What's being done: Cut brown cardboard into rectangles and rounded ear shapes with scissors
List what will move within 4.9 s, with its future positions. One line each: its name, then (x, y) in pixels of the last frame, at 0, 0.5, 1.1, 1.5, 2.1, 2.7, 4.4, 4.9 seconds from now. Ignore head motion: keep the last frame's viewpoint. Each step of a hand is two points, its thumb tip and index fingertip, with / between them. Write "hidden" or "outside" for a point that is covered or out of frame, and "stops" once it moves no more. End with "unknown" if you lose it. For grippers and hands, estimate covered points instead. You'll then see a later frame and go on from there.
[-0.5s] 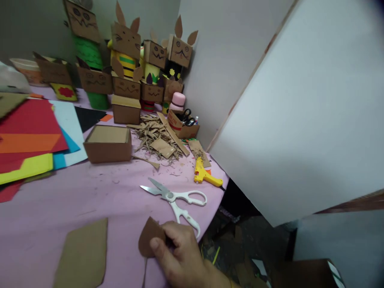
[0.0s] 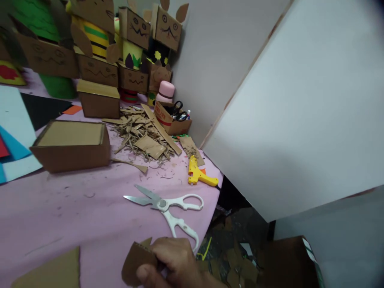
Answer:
white-handled scissors: (164, 206) (164, 206) (164, 206) (164, 206) (164, 206) (164, 206) (164, 218) (158, 214)
ear-shaped brown cardboard piece: (138, 262) (145, 260) (97, 213) (92, 213) (111, 222) (95, 259) (82, 237) (71, 240)
right hand: (143, 277)/(134, 266) (143, 270)/(143, 276) outside/(133, 287) (158, 179)/(154, 171) (109, 229)/(116, 238) (95, 270)/(109, 266) (177, 233)/(170, 215) unknown

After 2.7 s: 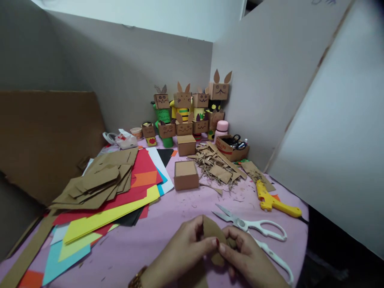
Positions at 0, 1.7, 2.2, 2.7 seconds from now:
white-handled scissors: (243, 226) (247, 229) (243, 222) (238, 214)
ear-shaped brown cardboard piece: (214, 238) (203, 224) (203, 221) (219, 232)
left hand: (216, 236)/(217, 236) (204, 217)/(200, 218) (206, 217)/(197, 220) (221, 241)/(219, 229)
right hand: (217, 244)/(219, 249) (262, 246)/(250, 229) unknown

